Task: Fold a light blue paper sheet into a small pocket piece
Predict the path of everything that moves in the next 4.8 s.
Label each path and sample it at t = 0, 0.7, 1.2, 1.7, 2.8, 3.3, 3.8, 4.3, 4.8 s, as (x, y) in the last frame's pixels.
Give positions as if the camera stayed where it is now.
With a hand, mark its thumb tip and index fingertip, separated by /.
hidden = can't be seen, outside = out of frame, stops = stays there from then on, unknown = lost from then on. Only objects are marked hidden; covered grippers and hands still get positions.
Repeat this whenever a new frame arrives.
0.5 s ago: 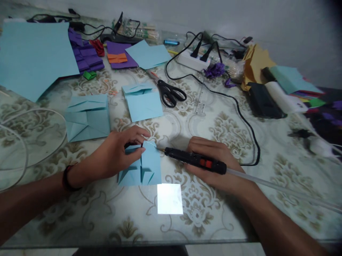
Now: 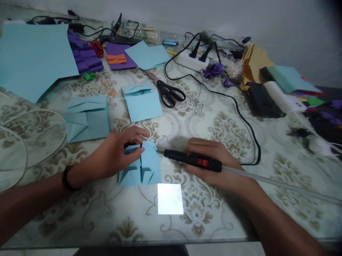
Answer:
black hot glue gun: (196, 160) (194, 161) (190, 163) (191, 165) (203, 128) stops
folded light blue paper pocket: (141, 165) (143, 169) (143, 170) (143, 169) (144, 180) (142, 184) stops
left hand: (142, 148)/(146, 142) (143, 155)/(151, 139) (143, 156)/(152, 148) (143, 155)/(153, 141) (146, 167)/(155, 163) (136, 174)/(144, 169) (135, 174)/(147, 177) (129, 181)/(146, 182) (126, 181)/(146, 183)
right hand: (183, 163)/(197, 167) (184, 162)/(200, 167) (180, 165)/(192, 169) (182, 167)/(192, 170) (213, 137)/(202, 124) (164, 179)/(152, 171) (165, 190)/(150, 179) (164, 194)/(150, 182) (164, 193)/(150, 181)

